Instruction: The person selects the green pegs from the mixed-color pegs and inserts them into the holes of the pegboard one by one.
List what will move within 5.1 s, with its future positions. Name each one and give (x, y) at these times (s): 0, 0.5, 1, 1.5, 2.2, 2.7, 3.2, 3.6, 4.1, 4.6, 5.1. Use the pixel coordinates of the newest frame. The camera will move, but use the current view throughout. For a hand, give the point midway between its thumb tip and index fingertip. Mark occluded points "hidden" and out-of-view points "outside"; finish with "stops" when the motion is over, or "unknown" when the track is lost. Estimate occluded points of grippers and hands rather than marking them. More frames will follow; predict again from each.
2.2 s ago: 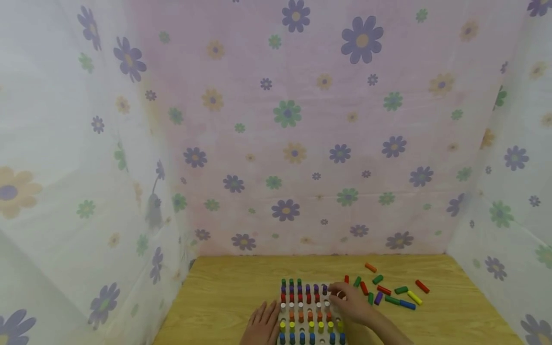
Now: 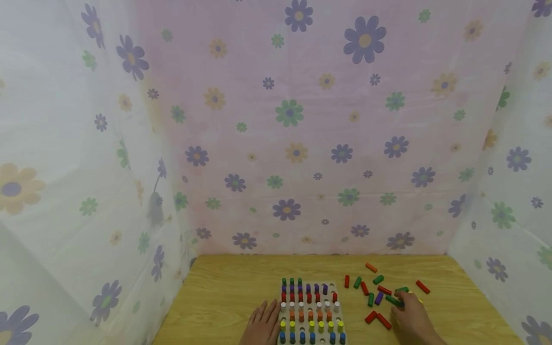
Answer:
green peg: (393, 301) (391, 304) (388, 306) (385, 308) (381, 297) (368, 292) (353, 288) (340, 286) (325, 282) (315, 279) (310, 278)
right hand: (389, 302) (385, 306) (381, 312) (380, 314) (376, 302) (360, 292) (344, 288) (332, 287) (318, 282) (307, 278) (303, 276)

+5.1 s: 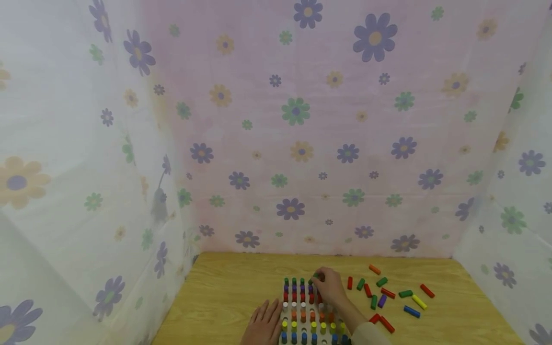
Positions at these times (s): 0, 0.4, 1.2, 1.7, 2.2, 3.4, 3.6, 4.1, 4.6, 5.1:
right hand: (306, 277) (305, 278) (305, 281) (304, 281) (306, 276) (350, 294) (358, 295) (366, 298) (366, 303) (363, 307)

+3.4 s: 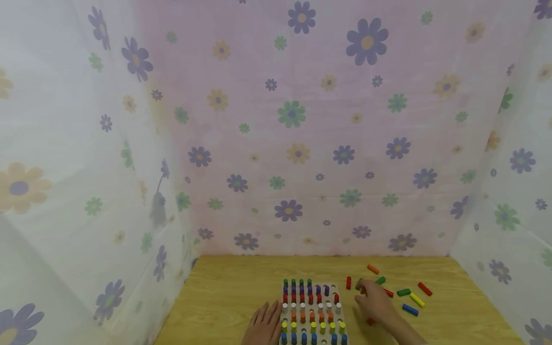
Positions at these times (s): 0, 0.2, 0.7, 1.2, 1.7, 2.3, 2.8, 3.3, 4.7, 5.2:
green peg: hidden hidden (374, 298) (374, 298) (371, 300) (364, 291) (353, 286) (338, 283) (320, 279) (320, 279)
right hand: (349, 294) (356, 294) (365, 297) (365, 302) (362, 306) (353, 294) (343, 289) (331, 285) (313, 277) (312, 277)

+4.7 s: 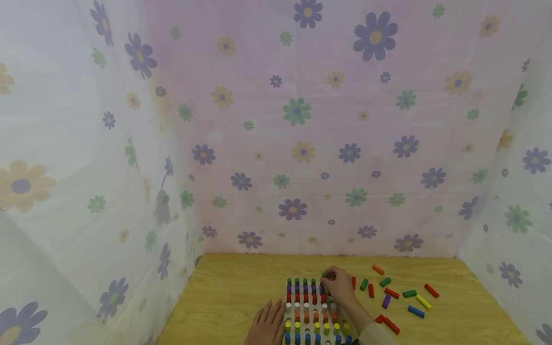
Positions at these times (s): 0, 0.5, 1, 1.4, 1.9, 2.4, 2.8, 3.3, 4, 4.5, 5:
right hand: (317, 277) (316, 277) (316, 279) (315, 279) (315, 279) (315, 278) (320, 280) (342, 288) (359, 282) (356, 282) (354, 283)

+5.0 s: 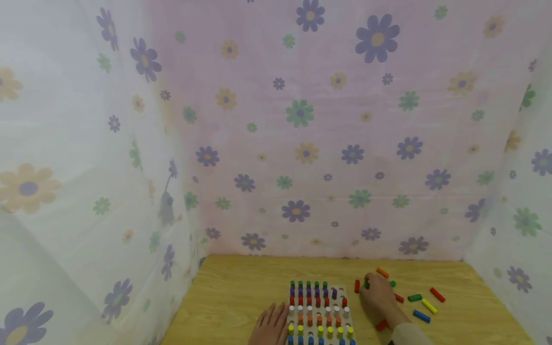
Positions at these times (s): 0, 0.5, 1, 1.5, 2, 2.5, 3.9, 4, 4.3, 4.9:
green peg: (367, 285) (367, 285) (367, 283) (366, 289) (359, 289) (348, 287) (337, 285) stops
right hand: (358, 286) (359, 291) (356, 285) (358, 283) (354, 284) (345, 282) (332, 282) (332, 282) (331, 281) (327, 283)

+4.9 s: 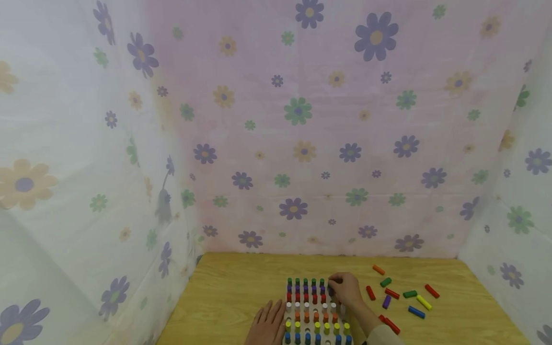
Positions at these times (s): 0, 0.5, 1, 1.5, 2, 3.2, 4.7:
right hand: (324, 280) (329, 283) (345, 289) (364, 286) (378, 281) stops

